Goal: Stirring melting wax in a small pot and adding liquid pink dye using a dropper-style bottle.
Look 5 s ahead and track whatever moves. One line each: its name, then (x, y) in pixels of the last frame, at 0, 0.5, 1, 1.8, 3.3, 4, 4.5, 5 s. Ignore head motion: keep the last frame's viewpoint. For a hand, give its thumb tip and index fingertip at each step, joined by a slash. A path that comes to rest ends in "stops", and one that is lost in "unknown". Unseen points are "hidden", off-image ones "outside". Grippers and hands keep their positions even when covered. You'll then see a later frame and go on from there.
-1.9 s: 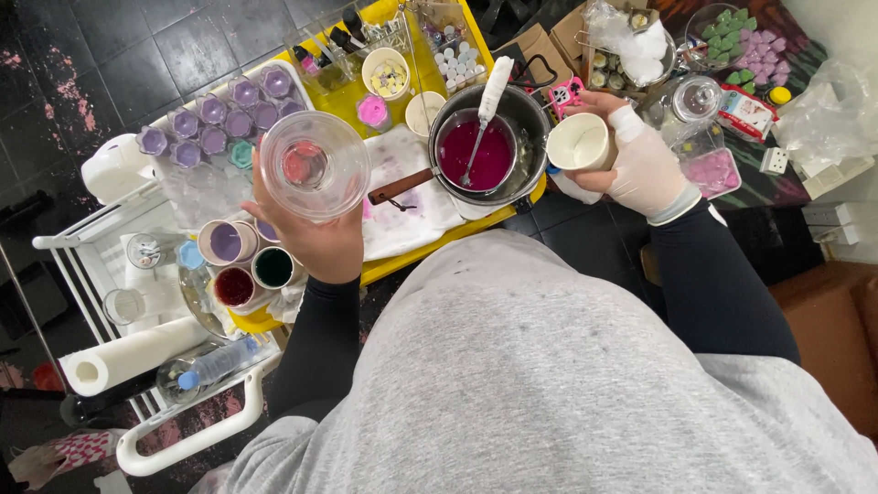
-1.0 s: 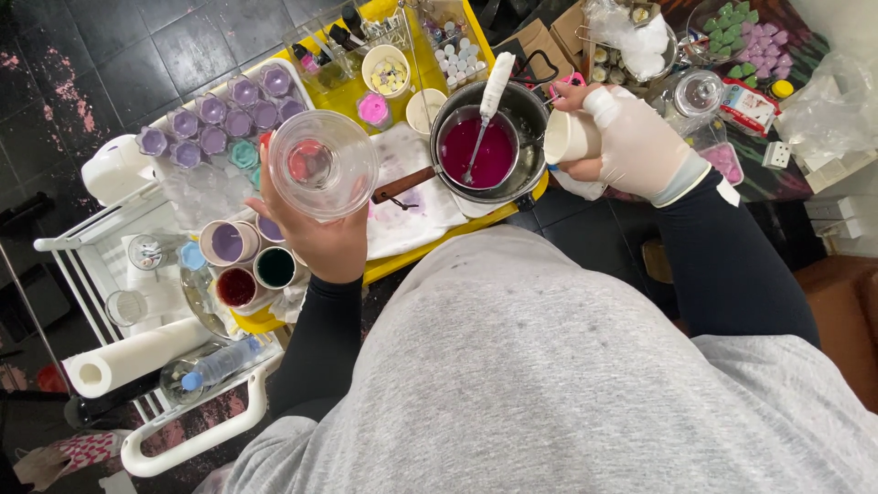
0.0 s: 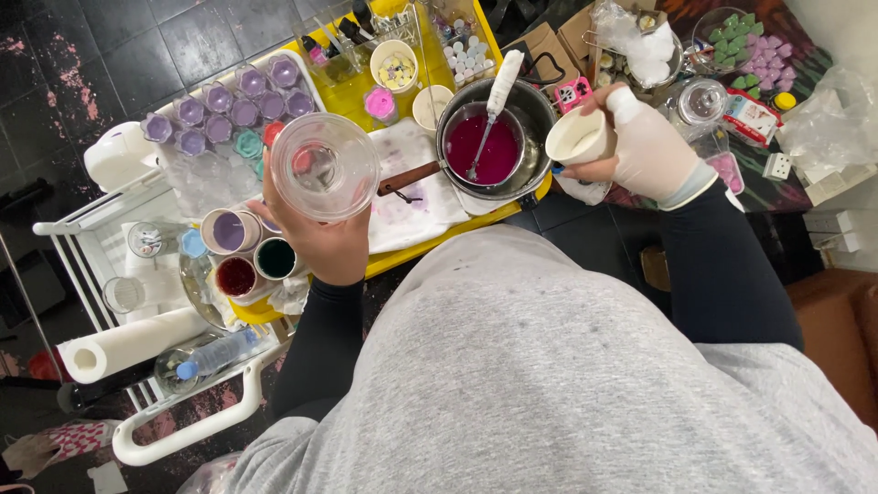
clear plastic cup: (322, 166) (333, 165) (342, 200) (287, 87) (271, 94) stops
white paper cup: (580, 137) (605, 123) (392, 198) (332, 202) (357, 196) (340, 221) stops
clear plastic water bottle: (222, 353) (222, 353) (222, 353) (222, 353) (192, 315) (161, 305) (234, 289) (278, 246)
blue bottle cap: (185, 370) (185, 370) (185, 370) (185, 370) hidden (121, 317) (119, 343) (209, 239)
left hand: (374, 184)/(269, 153) (384, 180)/(273, 154) (378, 214)/(295, 189) (327, 110)/(248, 81) (131, 343)/(97, 343) (91, 322)/(63, 334) outside (255, 335)/(79, 250)
right hand: (566, 178)/(588, 113) (580, 160)/(628, 86) (403, 259)/(363, 149) (353, 236)/(314, 162) (366, 224)/(342, 180) (337, 264)/(313, 254) (127, 392)/(5, 322) (162, 341)/(132, 262)

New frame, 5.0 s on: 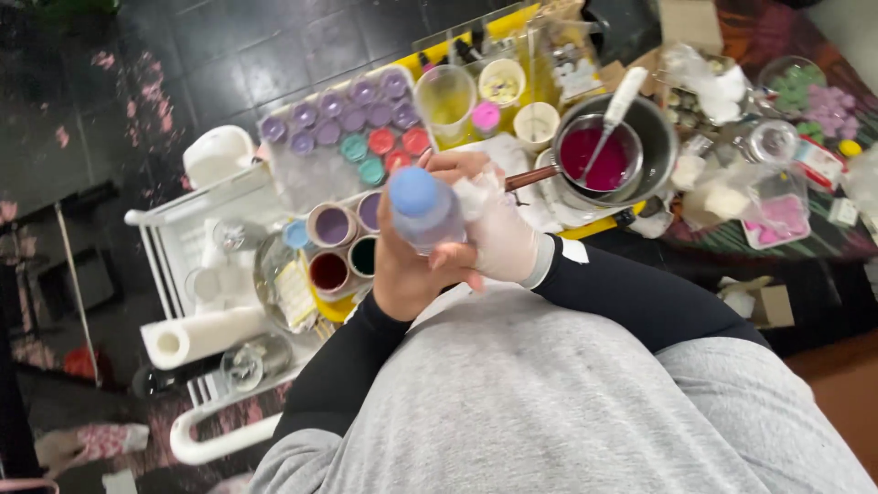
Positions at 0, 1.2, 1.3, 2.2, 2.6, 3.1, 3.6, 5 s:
clear plastic water bottle: (429, 217) (479, 217) (481, 201) (474, 164) (475, 168) (476, 155) (477, 138) (484, 108)
blue bottle cap: (412, 191) (518, 174) (536, 156) (647, 231) (643, 233) (624, 237) (623, 236) (618, 227)
left hand: (489, 292)/(398, 165) (506, 257)/(522, 206) (509, 240)/(517, 175) (496, 189)/(479, 137) (500, 184)/(490, 157) (498, 140)/(505, 143) (488, 94)/(509, 107) (480, 60)/(529, 119)
right hand: (427, 268)/(421, 191) (548, 204)/(500, 185) (560, 216)/(517, 192) (636, 245)/(642, 223) (633, 247)/(637, 228) (617, 252)/(618, 231) (617, 249)/(616, 229) (610, 239)/(610, 223)

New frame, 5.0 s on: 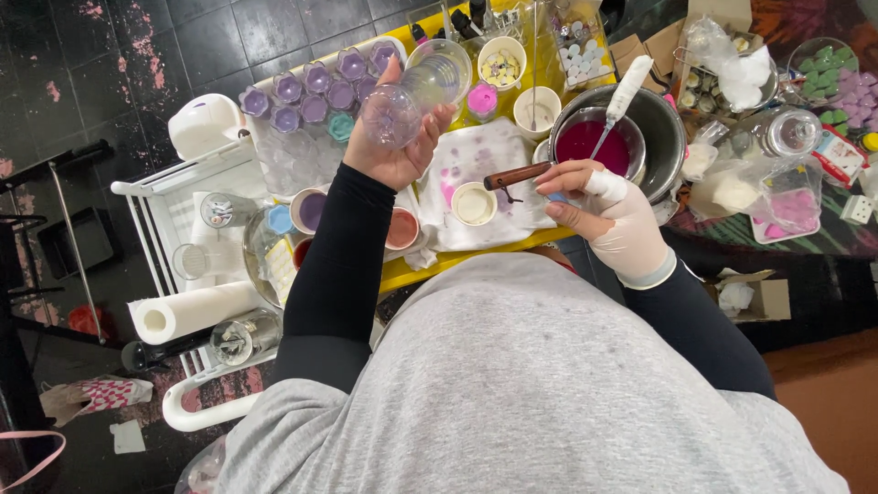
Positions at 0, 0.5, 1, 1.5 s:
clear plastic water bottle: (409, 102) (399, 96) (417, 118) (440, 162)
blue bottle cap: (557, 196) (556, 196) (565, 193) (555, 160)
left hand: (382, 57)/(448, 105) (379, 71)/(437, 85) (393, 80)/(435, 99) (452, 199)/(422, 121)
right hand: (549, 212)/(545, 195) (549, 211)/(547, 194) (564, 203)/(558, 185) (548, 183)/(554, 146)

